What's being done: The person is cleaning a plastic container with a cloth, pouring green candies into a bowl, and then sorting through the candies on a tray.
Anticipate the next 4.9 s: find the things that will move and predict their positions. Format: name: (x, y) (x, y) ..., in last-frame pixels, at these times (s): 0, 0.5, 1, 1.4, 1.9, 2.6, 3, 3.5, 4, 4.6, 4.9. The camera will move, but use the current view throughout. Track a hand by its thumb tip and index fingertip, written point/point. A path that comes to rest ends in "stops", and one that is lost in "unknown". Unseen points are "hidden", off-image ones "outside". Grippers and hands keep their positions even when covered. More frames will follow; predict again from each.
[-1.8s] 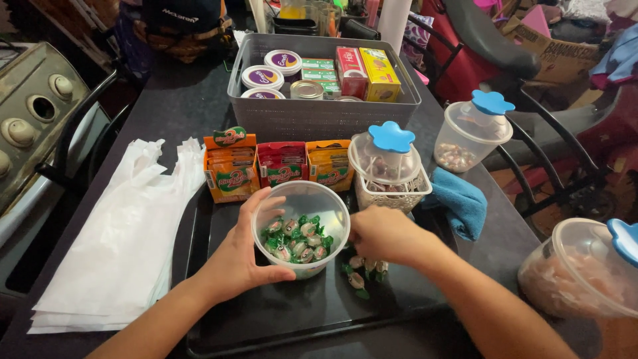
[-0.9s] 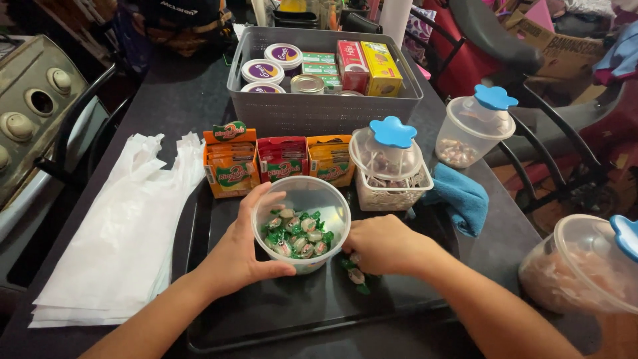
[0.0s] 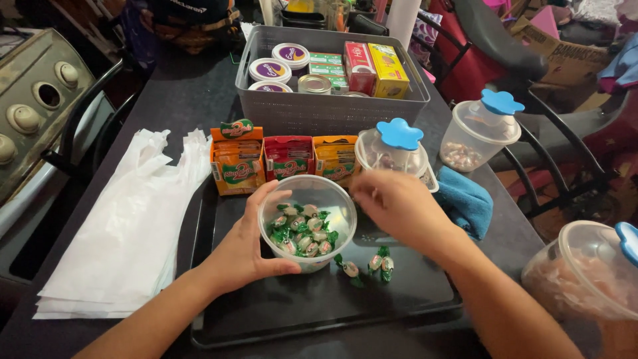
clear plastic tub of green candies: (307, 225) (308, 226) (308, 224) (310, 224) (309, 224) (310, 224) (309, 224) (307, 224) (347, 221) stops
clear lid with blue flower knob: (394, 149) (394, 149) (394, 149) (394, 149) (394, 149) (394, 149) (394, 149) (394, 149) (394, 149) (412, 154) (428, 132)
blue cloth: (466, 200) (466, 200) (466, 200) (466, 200) (466, 200) (466, 200) (466, 200) (466, 200) (466, 200) (469, 203) (528, 175)
green-wrapped candy: (375, 263) (375, 263) (375, 263) (373, 267) (363, 227) hidden hidden hidden hidden hidden hidden
left hand: (301, 274)/(274, 182) (302, 274)/(275, 181) (302, 272)/(275, 181) (304, 274)/(275, 181) (303, 273)/(274, 181) (303, 272)/(274, 181) (301, 274)/(274, 181) (300, 271)/(275, 175) (259, 204)/(287, 145) (422, 162)/(418, 119) (430, 112)/(417, 93)
right hand: (358, 197)/(355, 189) (348, 267)/(367, 261) (340, 206)/(334, 180) (377, 263)/(368, 251) (372, 231)/(370, 221) (390, 262)/(379, 236) (385, 265)/(385, 255) (368, 194)/(362, 158) (449, 202)/(460, 175) (463, 220)/(464, 196) (515, 192)/(533, 167)

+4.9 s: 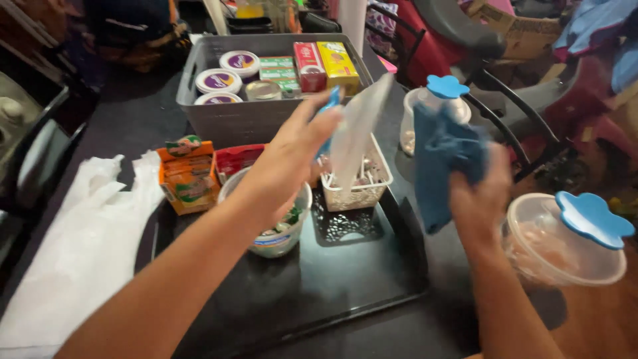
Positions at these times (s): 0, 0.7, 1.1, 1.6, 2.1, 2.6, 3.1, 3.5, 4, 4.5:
clear lid with blue flower knob: (351, 128) (253, 172) (257, 192) (272, 198) (267, 216) (261, 228) (274, 218) (244, 214) (232, 172) (271, 236)
blue cloth: (446, 160) (287, 115) (287, 157) (243, 230) (265, 206) (263, 227) (271, 214) (225, 270) (170, 288) (208, 219)
left hand: (339, 110)/(339, 90) (258, 212)/(213, 127) (255, 248)/(234, 152) (241, 197)/(265, 154) (278, 274)/(247, 153) (244, 216)/(273, 166) (272, 269)/(269, 164) (205, 187)/(264, 164) (186, 164)/(242, 161) (251, 178)/(281, 202)
right hand: (460, 174)/(472, 147) (302, 223)/(322, 171) (295, 228)/(296, 197) (293, 254)/(284, 232) (309, 219)/(290, 174) (270, 280)/(270, 255) (309, 232)/(303, 231) (267, 316)/(250, 254) (275, 270)/(264, 208) (305, 186)/(308, 116)

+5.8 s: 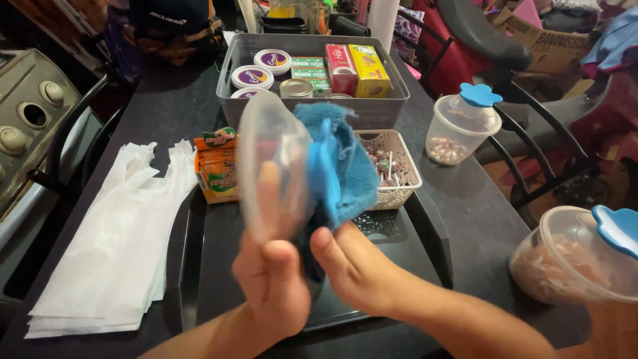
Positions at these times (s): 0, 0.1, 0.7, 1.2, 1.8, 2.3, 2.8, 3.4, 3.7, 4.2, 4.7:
clear lid with blue flower knob: (284, 168) (303, 166) (295, 122) (298, 112) (284, 143) (318, 174) (361, 214) (345, 185) (305, 179) (311, 183) (309, 198)
blue cloth: (341, 165) (333, 170) (337, 215) (332, 213) (358, 133) (300, 149) (334, 118) (394, 130) (378, 146) (365, 157) (360, 188)
left hand: (278, 247)/(270, 183) (301, 249)/(291, 183) (319, 202)/(328, 150) (281, 170)/(291, 129) (274, 161)/(279, 122) (302, 211)/(298, 236) (378, 291)/(401, 258) (327, 241)/(353, 202) (265, 193)/(294, 162) (281, 165)/(269, 113) (331, 234)/(311, 153)
right hand: (317, 232)/(290, 231) (328, 231)/(299, 239) (328, 216)/(334, 226) (358, 183)/(333, 157) (364, 188)/(362, 188) (321, 230)/(328, 134) (403, 167)/(369, 175) (400, 166)/(383, 182) (357, 213)/(388, 142) (348, 172)/(376, 167) (338, 164)/(332, 152)

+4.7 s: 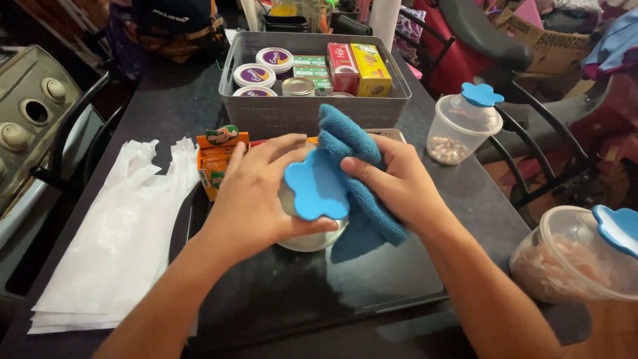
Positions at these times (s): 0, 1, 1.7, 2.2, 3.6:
clear plastic tub of green candies: (307, 231) (301, 221) (305, 218) (306, 220) (494, 151)
clear lid with blue flower knob: (313, 193) (301, 183) (303, 179) (304, 185) (506, 126)
blue cloth: (364, 184) (240, 274) (245, 273) (247, 272) (269, 276)
left hand: (335, 230)/(316, 149) (314, 199)/(291, 149) (316, 194)/(291, 154) (317, 201)/(296, 155) (315, 197)/(319, 145)
right hand: (343, 160)/(336, 149) (268, 316)/(226, 304) (259, 321)/(222, 305) (259, 335)/(223, 307) (450, 168)/(552, 148)

